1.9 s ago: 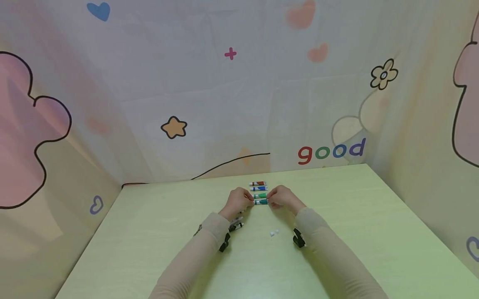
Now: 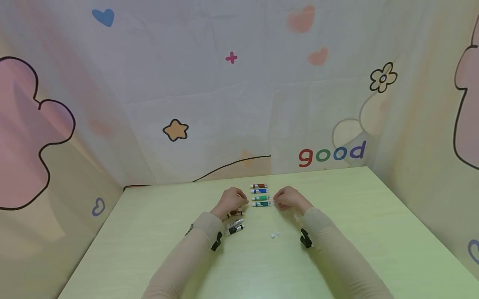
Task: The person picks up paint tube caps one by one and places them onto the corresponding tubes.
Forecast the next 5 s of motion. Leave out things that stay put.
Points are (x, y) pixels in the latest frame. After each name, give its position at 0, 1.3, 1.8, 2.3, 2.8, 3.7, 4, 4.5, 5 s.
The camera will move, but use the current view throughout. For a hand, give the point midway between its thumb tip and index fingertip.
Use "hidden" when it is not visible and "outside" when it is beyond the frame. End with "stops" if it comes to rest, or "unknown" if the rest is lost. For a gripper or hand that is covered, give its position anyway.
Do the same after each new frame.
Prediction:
dark blue paint tube: hidden (223, 218) (223, 218) (224, 218) (227, 219) (225, 197) (223, 180) (231, 165) (240, 163)
small white tube cap: hidden (295, 214) (295, 214) (295, 214) (293, 217) (295, 198) (296, 176) (286, 164) (269, 160)
left hand: (249, 197) (223, 210) (224, 212) (225, 215) (228, 216) (226, 197) (223, 181) (229, 166) (237, 163)
right hand: (275, 198) (311, 205) (305, 208) (295, 208) (291, 211) (294, 195) (294, 176) (286, 163) (271, 160)

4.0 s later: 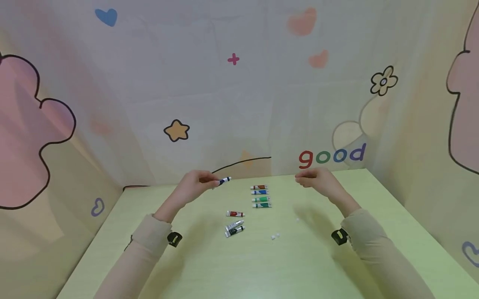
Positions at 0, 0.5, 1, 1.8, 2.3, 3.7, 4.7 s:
dark blue paint tube: (224, 181) (232, 165) (242, 163) (249, 167) (250, 168) (256, 173) (257, 174)
small white tube cap: (296, 178) (287, 165) (271, 161) (261, 166) (261, 167) (268, 171) (270, 173)
left hand: (224, 181) (230, 167) (238, 164) (245, 167) (246, 169) (252, 172) (254, 174)
right hand: (295, 177) (287, 164) (273, 161) (265, 167) (265, 167) (267, 165) (269, 174)

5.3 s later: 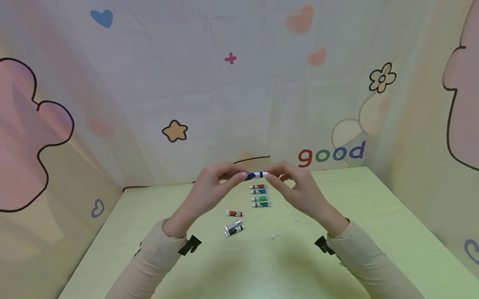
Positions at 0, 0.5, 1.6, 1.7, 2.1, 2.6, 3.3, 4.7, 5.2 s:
dark blue paint tube: (254, 175) (256, 174) (260, 184) (260, 187) (261, 195) (262, 203) (263, 209) stops
small white tube cap: (266, 174) (267, 173) (270, 183) (270, 186) hidden hidden hidden hidden hidden
left hand: (250, 175) (251, 172) (254, 183) (255, 186) (256, 192) (255, 199) (257, 206) stops
right hand: (267, 174) (267, 174) (271, 181) (271, 183) (271, 191) (271, 199) (272, 205) stops

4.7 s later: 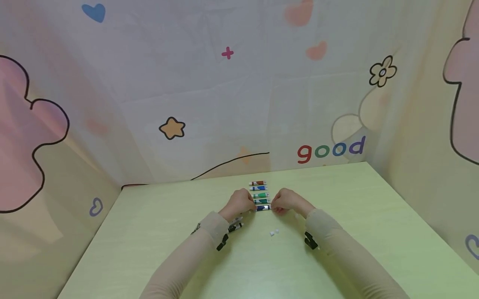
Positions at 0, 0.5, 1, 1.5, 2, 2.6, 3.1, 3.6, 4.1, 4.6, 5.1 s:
red paint tube: (235, 211) (235, 211) (235, 211) (234, 211) (235, 211) (235, 209) (234, 211) (234, 211) (229, 199) (221, 167) (223, 158)
small white tube cap: hidden hidden (296, 216) (296, 216) (296, 216) (296, 216) (296, 216) (294, 215) (295, 209) (303, 165) (294, 159)
left hand: (257, 204) (256, 204) (250, 201) (236, 199) (235, 205) (236, 207) (234, 209) (234, 210) (232, 197) (225, 168) (225, 159)
right hand: (272, 204) (271, 204) (278, 202) (294, 202) (301, 206) (303, 208) (295, 211) (293, 213) (294, 204) (301, 165) (292, 158)

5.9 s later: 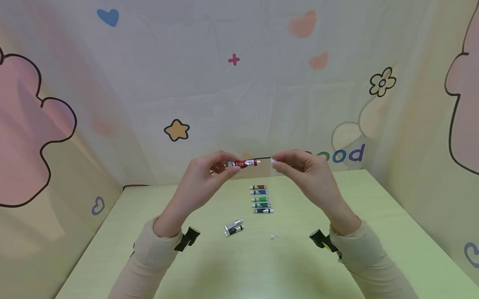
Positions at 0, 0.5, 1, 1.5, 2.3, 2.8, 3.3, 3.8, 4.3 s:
red paint tube: (242, 164) (246, 168) (248, 171) (250, 174) (257, 177) (248, 176) (251, 180) (252, 182) (258, 183)
small white tube cap: (274, 160) (267, 167) (266, 171) (267, 173) (272, 176) (265, 174) (268, 179) (269, 180) (274, 182)
left hand: (243, 166) (246, 171) (247, 173) (250, 176) (257, 179) (247, 178) (250, 182) (252, 183) (257, 185)
right hand: (275, 163) (269, 168) (268, 172) (270, 175) (272, 174) (269, 177) (270, 181) (271, 183) (276, 183)

